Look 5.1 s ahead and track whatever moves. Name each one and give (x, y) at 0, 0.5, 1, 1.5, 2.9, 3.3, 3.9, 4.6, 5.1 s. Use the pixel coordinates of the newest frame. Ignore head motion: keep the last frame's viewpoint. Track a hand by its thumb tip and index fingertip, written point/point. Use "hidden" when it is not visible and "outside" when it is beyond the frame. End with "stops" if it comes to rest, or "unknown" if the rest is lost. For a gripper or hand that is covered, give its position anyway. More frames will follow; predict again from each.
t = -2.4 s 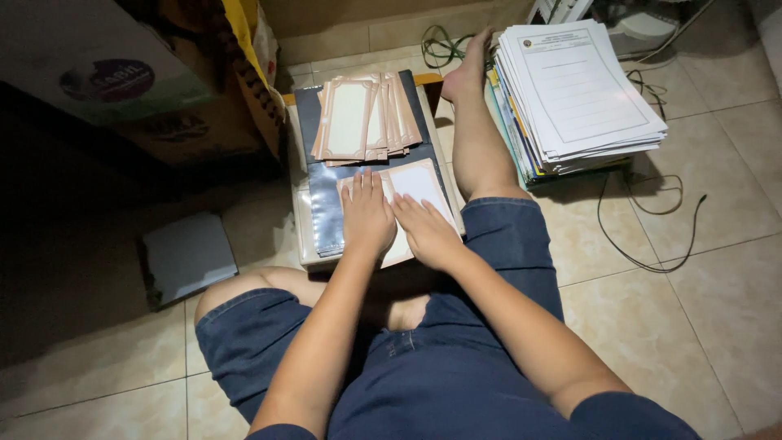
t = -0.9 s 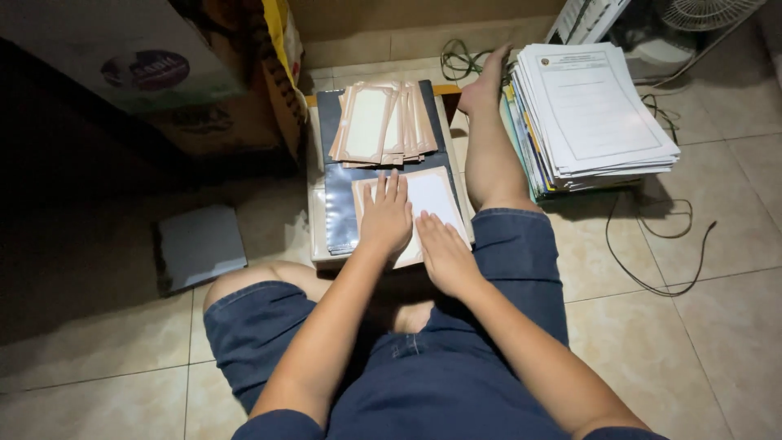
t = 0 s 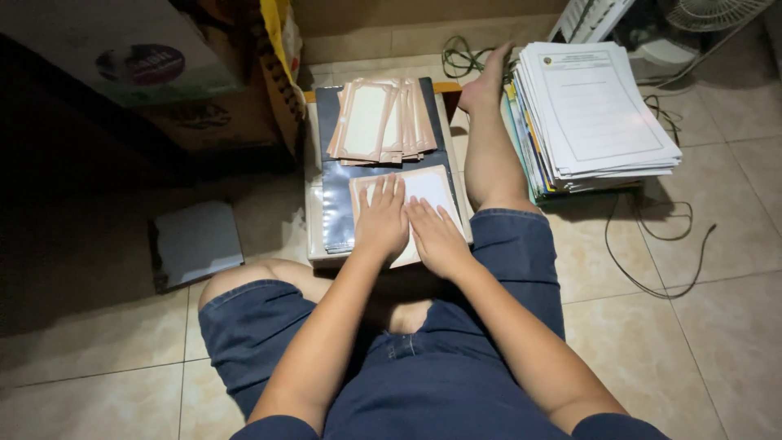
right hand: (417, 232)/(407, 205) (413, 206)/(402, 182) (418, 229)/(406, 204) (421, 243)/(408, 217) (416, 222)/(411, 195) (410, 206)/(407, 180) (419, 223)/(414, 198) stops

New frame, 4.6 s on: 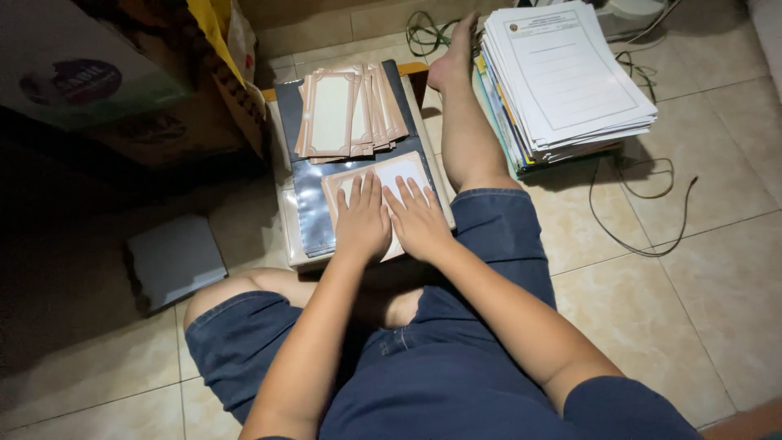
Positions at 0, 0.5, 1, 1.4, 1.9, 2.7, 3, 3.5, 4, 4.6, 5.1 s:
peach-bordered paper sheet: (354, 216) (355, 214) (356, 216) (359, 215) (367, 215) (344, 93) (343, 110) stops
left hand: (384, 208)/(377, 181) (382, 203)/(374, 175) (377, 201)/(366, 174) (381, 223)/(368, 192) (401, 249)/(397, 218) (363, 132)/(370, 104) (397, 177)/(392, 148) (394, 217)/(384, 187) (392, 218)/(380, 187) (391, 216)/(379, 186) (377, 198)/(375, 181)
right hand: (395, 215)/(386, 188) (398, 213)/(387, 188) (403, 236)/(384, 209) (382, 197)/(368, 174) (409, 219)/(397, 208) (407, 214)/(399, 204) (403, 216)/(400, 205) (402, 238)/(396, 212) (406, 222)/(407, 198) (402, 219)/(431, 187) (389, 234)/(388, 203)

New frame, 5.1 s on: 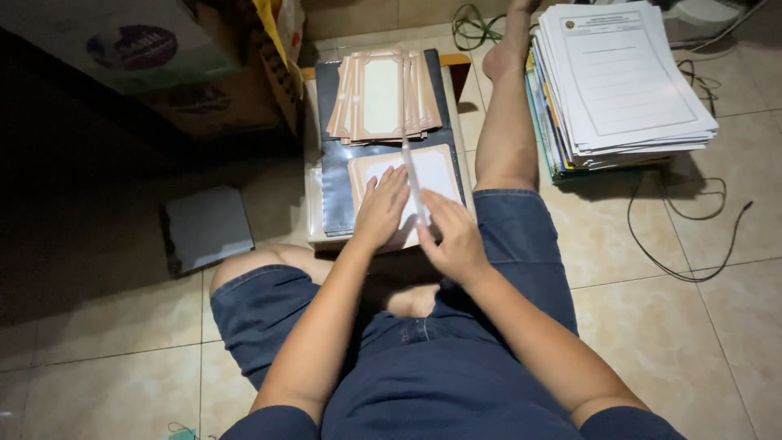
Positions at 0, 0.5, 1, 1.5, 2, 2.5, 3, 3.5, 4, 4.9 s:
peach-bordered paper sheet: (409, 192) (401, 193) (401, 197) (383, 206) stops
left hand: (408, 188)/(407, 171) (395, 187)/(407, 178) (402, 187)/(401, 170) (402, 192)/(401, 167) (402, 188)/(395, 163) (402, 195)/(396, 167) (407, 207)/(401, 178) (405, 188)/(399, 161) (404, 190)/(398, 162) (410, 209)/(402, 181)
right hand: (416, 225)/(419, 193) (405, 237)/(405, 205) (421, 226)/(425, 181) (421, 233)/(409, 203) (421, 219)/(410, 191) (413, 195)/(404, 168) (412, 207)/(407, 178) (422, 229)/(415, 200) (426, 240)/(414, 210) (415, 206)/(411, 178)

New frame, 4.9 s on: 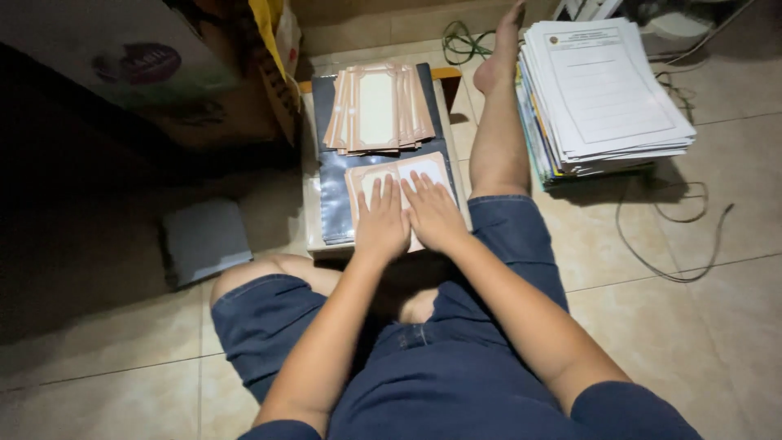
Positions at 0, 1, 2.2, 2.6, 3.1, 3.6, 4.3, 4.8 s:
peach-bordered paper sheet: (376, 209) (375, 209) (374, 204) (378, 209) (363, 176) (364, 103) (394, 91) hidden
stack of folded peach-bordered cards: (378, 110) (378, 110) (378, 110) (378, 110) (378, 110) (379, 102) (384, 95) (393, 181)
left hand: (405, 212)/(395, 185) (397, 199)/(388, 172) (395, 195)/(390, 168) (417, 245)/(414, 214) (384, 220)/(394, 194) (361, 112)/(354, 104) (376, 113)/(374, 100) (365, 179)/(355, 178)
right hand: (410, 209)/(404, 182) (415, 221)/(399, 194) (401, 193)/(397, 167) (422, 219)/(413, 197) (427, 187)/(413, 191) (409, 104)/(424, 91) (384, 100)/(403, 84) (441, 160)/(423, 172)

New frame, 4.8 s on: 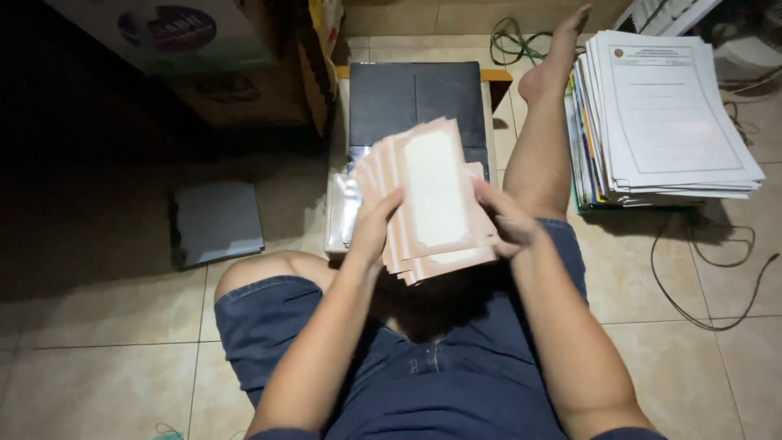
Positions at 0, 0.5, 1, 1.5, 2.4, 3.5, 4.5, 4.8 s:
stack of folded peach-bordered cards: (429, 198) (425, 174) (431, 212) (435, 211) (437, 215) (437, 207) stops
left hand: (401, 193)/(387, 188) (406, 194)/(395, 181) (398, 223)/(370, 178) (403, 225)/(400, 190) (404, 229)/(398, 200) (404, 211)/(397, 199) (396, 204)/(394, 196) (402, 214)/(395, 198)
right hand: (483, 182)/(461, 191) (467, 209)/(475, 188) (479, 228)/(488, 179) (474, 220)/(469, 188) (475, 227)/(480, 200) (422, 209)/(418, 193) (488, 201)/(486, 191) (486, 202)/(485, 189)

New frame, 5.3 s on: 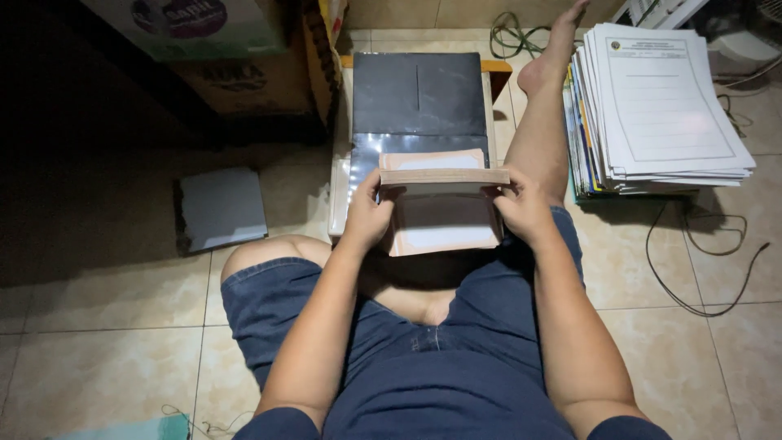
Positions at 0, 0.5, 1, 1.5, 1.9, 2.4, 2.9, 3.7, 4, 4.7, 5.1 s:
stack of folded peach-bordered cards: (444, 186) (433, 197) (458, 159) (474, 45) (460, 75) (453, 71) (459, 63) stops
stack of unfolded peach-bordered sheets: (439, 204) (439, 204) (439, 204) (439, 204) (439, 204) (439, 204) (439, 204) (432, 202) (435, 197) (456, 209) (454, 194)
left hand: (395, 194)/(402, 179) (390, 181)/(386, 165) (380, 187)/(377, 166) (396, 202)/(390, 175) (394, 198)/(390, 173) (393, 198)/(389, 174) (392, 198)/(386, 172) (414, 200)/(390, 165) (403, 176)/(377, 159) (415, 212)/(406, 178) (416, 204)/(410, 190)
right hand: (495, 199)/(486, 176) (473, 198)/(477, 193) (493, 179)/(495, 175) (503, 79)/(499, 80) (490, 92)/(497, 96) (486, 87)/(492, 93) (503, 75)/(495, 94) (469, 215)/(485, 198) (469, 211)/(489, 194) (500, 212)/(509, 173) (477, 206)/(488, 200)

